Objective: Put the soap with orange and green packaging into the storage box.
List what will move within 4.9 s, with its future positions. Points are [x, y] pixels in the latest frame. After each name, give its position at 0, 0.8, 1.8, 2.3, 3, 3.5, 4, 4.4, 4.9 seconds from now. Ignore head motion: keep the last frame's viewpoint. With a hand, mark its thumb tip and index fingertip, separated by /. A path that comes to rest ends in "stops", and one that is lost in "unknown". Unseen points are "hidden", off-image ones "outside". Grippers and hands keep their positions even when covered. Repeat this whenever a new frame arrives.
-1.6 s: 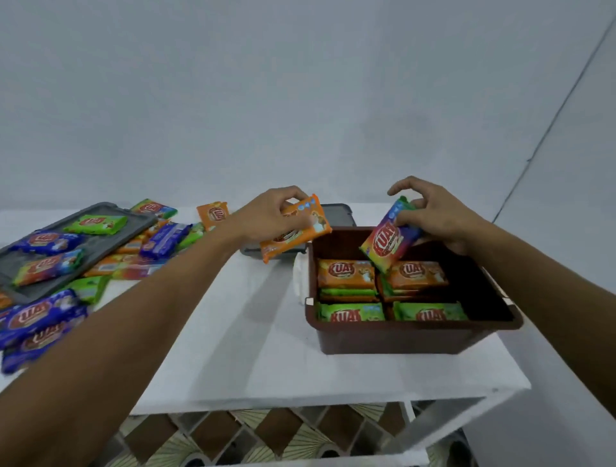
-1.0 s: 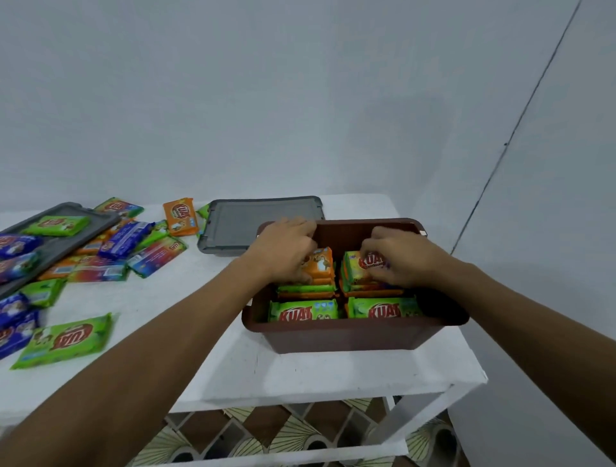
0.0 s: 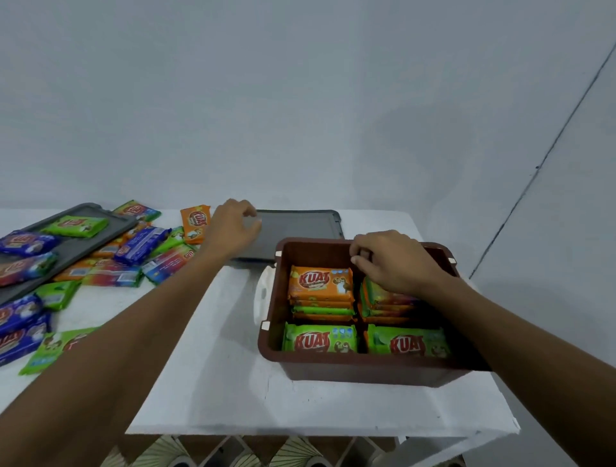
gray plastic lid: [287, 234] [322, 200] [343, 225] stops
green soap packet: hidden [240, 237] [229, 224] [217, 222] [206, 224] [210, 205] [275, 212] [329, 310] [325, 336]
rainbow soap packet: hidden [276, 251] [279, 254] [274, 265] [256, 257] [272, 209] [365, 226] [410, 335] [411, 344]
left hand: [259, 218]/[255, 214] [279, 194]/[285, 189] [230, 245]/[240, 216] [222, 242]/[230, 212] [218, 234]/[216, 220] [214, 208]/[212, 198] [286, 211]/[267, 202] [350, 301]/[355, 290] [332, 320]/[337, 321]
right hand: [353, 258]/[353, 260] [297, 227]/[292, 201] [276, 259]/[272, 237] [264, 256]/[264, 242] [267, 270]/[255, 248] [277, 215]/[276, 206] [361, 252]/[363, 217] [406, 349]/[393, 321] [399, 324]/[386, 317]

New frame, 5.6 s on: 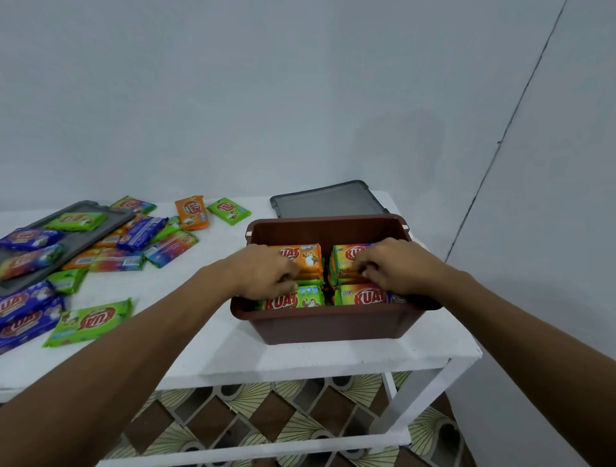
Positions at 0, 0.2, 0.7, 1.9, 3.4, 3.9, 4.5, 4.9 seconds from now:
rainbow soap packet: [117, 261] [117, 261] [117, 261] [118, 254] [295, 251] [296, 252] [295, 252] [280, 256]
rainbow soap packet: [170, 247] [170, 247] [170, 247] [174, 249] [358, 256] [358, 251] [359, 251] [346, 254]
left hand: [299, 283]/[287, 283] [293, 262]/[293, 254] [236, 230]/[236, 226] [118, 259]/[125, 251] [305, 265]/[305, 236] [306, 266]/[300, 242] [301, 270]/[304, 237] [286, 270]/[287, 240]
right hand: [362, 270]/[351, 269] [360, 265]/[343, 254] [305, 228]/[293, 235] [162, 243]/[175, 245] [366, 245]/[369, 239] [349, 265]/[363, 240] [349, 265]/[361, 239] [327, 264]/[338, 241]

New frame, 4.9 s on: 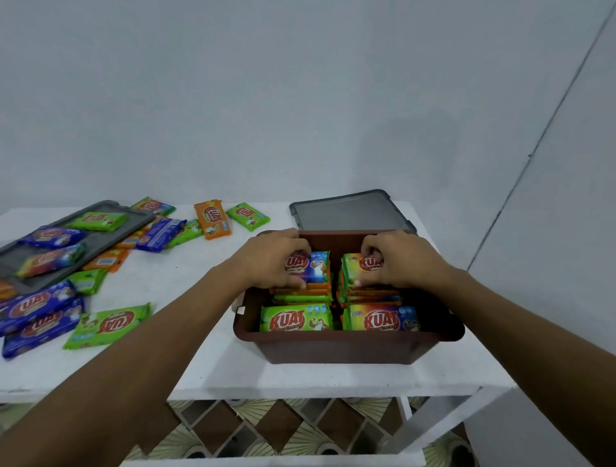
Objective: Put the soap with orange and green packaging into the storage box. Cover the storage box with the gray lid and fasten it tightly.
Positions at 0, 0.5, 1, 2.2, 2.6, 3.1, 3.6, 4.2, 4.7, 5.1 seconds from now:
orange soap packet: [213, 219] [213, 219] [213, 220] [278, 238] [299, 307] [298, 314] [299, 316] [293, 318] stops
green soap packet: [247, 216] [247, 216] [242, 214] [344, 246] [376, 309] [379, 317] [380, 319] [386, 319] stops
left hand: [309, 283]/[310, 251] [217, 238]/[217, 227] [193, 226]/[209, 201] [290, 222]/[280, 220] [314, 295]/[304, 292] [301, 296]/[312, 293] [300, 289]/[307, 289] [297, 280]/[308, 271] [306, 208]/[306, 207] [300, 208]/[292, 209]
right hand: [352, 279]/[363, 255] [269, 213]/[271, 216] [239, 221]/[248, 203] [333, 266]/[341, 239] [366, 310]/[365, 291] [385, 293]/[370, 298] [384, 288]/[372, 292] [389, 277]/[374, 270] [375, 209]/[366, 209] [372, 208]/[382, 195]

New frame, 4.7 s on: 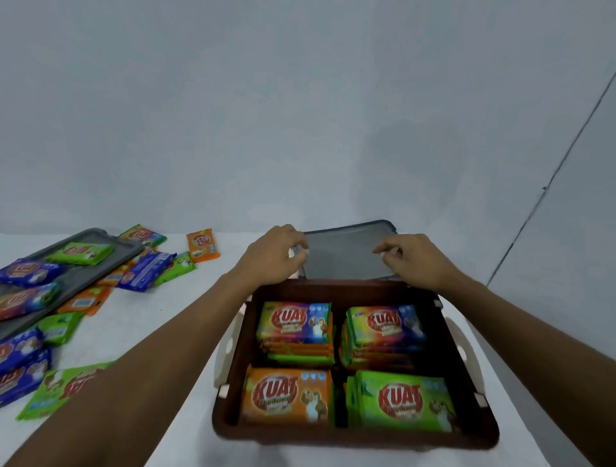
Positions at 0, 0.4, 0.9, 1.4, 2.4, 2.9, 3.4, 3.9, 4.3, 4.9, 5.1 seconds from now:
gray plastic lid: [348, 251] [351, 256] [334, 228] [352, 280] [342, 326] [342, 325] [342, 328] [316, 294] [300, 275] [316, 267] [316, 267]
brown storage box: [351, 364] [351, 364] [351, 364] [351, 364] [351, 364] [351, 364] [341, 373] [319, 339] [302, 318] [320, 306] [320, 306]
left hand: [307, 250]/[307, 247] [300, 242]/[292, 242] [275, 194]/[278, 201] [257, 250]/[257, 257] [242, 352]/[229, 317] [264, 347]/[252, 311] [276, 363]/[252, 317] [243, 313]/[238, 297] [226, 292]/[229, 279] [234, 329]/[229, 296] [171, 377]/[179, 324]
right hand: [383, 252]/[373, 250] [379, 244]/[389, 229] [395, 202]/[392, 220] [439, 273]/[440, 271] [436, 337]/[460, 320] [429, 344]/[440, 313] [431, 368]/[427, 341] [383, 316]/[384, 322] [360, 297]/[359, 302] [335, 307]/[346, 304] [252, 341]/[263, 316]

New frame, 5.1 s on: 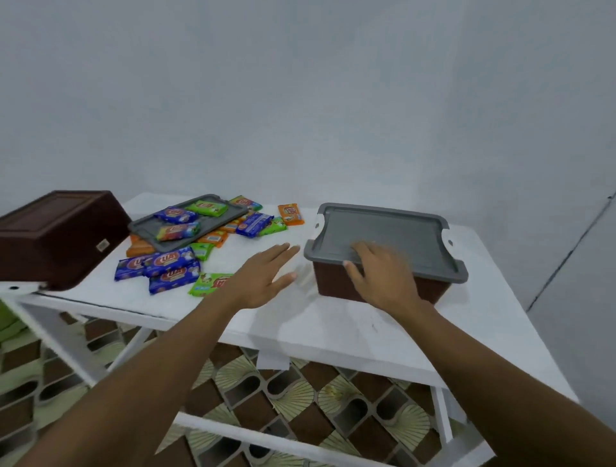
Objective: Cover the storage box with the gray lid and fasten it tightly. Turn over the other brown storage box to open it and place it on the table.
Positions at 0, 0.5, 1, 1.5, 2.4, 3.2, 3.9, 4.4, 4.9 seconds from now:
brown storage box: [60, 239] [60, 239] [60, 239] [60, 239] [60, 239] [77, 260] [61, 232] [78, 238] [80, 239]
gray plastic lid: [188, 221] [188, 221] [182, 221] [200, 218] [200, 218] [196, 213] stops
blue soap packet: [170, 260] [170, 260] [175, 257] [207, 256] stops
blue soap packet: [175, 277] [175, 277] [180, 274] [207, 273] stops
blue soap packet: [134, 267] [134, 267] [152, 264] [185, 259] [176, 254] [175, 259] stops
green soap packet: [212, 284] [212, 284] [229, 279] [249, 274] [234, 270] stops
left hand: [295, 273]/[295, 247] [151, 272]/[140, 248] [164, 277]/[160, 242] [188, 265]/[185, 240] [141, 226]/[150, 208] [59, 203]/[56, 211] outside/[10, 211] [5, 217]/[20, 205] [55, 205]/[65, 196]
right hand: [348, 259]/[354, 249] [175, 294]/[187, 265] [188, 280]/[198, 266] [214, 270]/[230, 260] [132, 251]/[149, 235] [91, 238]/[114, 257] [91, 207]/[104, 214] [103, 229]/[127, 229] [136, 222]/[141, 222]

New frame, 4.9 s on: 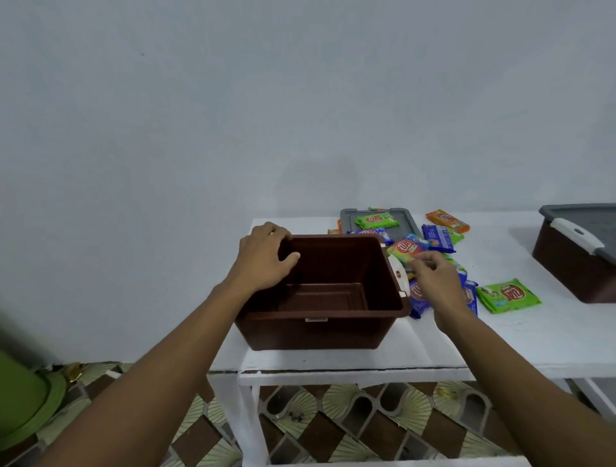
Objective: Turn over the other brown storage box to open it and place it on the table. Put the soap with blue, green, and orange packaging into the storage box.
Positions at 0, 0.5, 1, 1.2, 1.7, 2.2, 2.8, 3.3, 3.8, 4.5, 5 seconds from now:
blue soap packet: [373, 235] [373, 235] [372, 237] [373, 229] [349, 198] [294, 258] [287, 291] [288, 291] [282, 289] stops
blue soap packet: [438, 238] [438, 238] [436, 237] [444, 236] [426, 207] [359, 245] [339, 292] [338, 288] [343, 289] stops
blue soap packet: [448, 281] [448, 281] [448, 281] [448, 281] [448, 281] [448, 281] [448, 281] [448, 281] [457, 286] [471, 292] [517, 294]
blue soap packet: [468, 297] [468, 297] [468, 297] [468, 297] [468, 297] [468, 297] [468, 297] [468, 297] [468, 297] [456, 305] [456, 291]
left hand: [298, 250]/[290, 236] [370, 223]/[365, 214] [372, 248]/[372, 226] [375, 240]/[371, 216] [357, 211]/[348, 192] [299, 272]/[301, 249] [284, 299]/[291, 274] [290, 296]/[296, 274] [321, 270]/[323, 255] [459, 295]/[448, 275] [494, 310]/[456, 278]
right hand: [414, 257]/[414, 255] [441, 239]/[435, 236] [419, 236]/[437, 222] [427, 238]/[443, 224] [425, 188]/[399, 202] [350, 226]/[356, 216] [347, 270]/[345, 258] [340, 296]/[338, 273] [377, 257]/[376, 256] [491, 307]/[485, 281] [534, 321]/[529, 284]

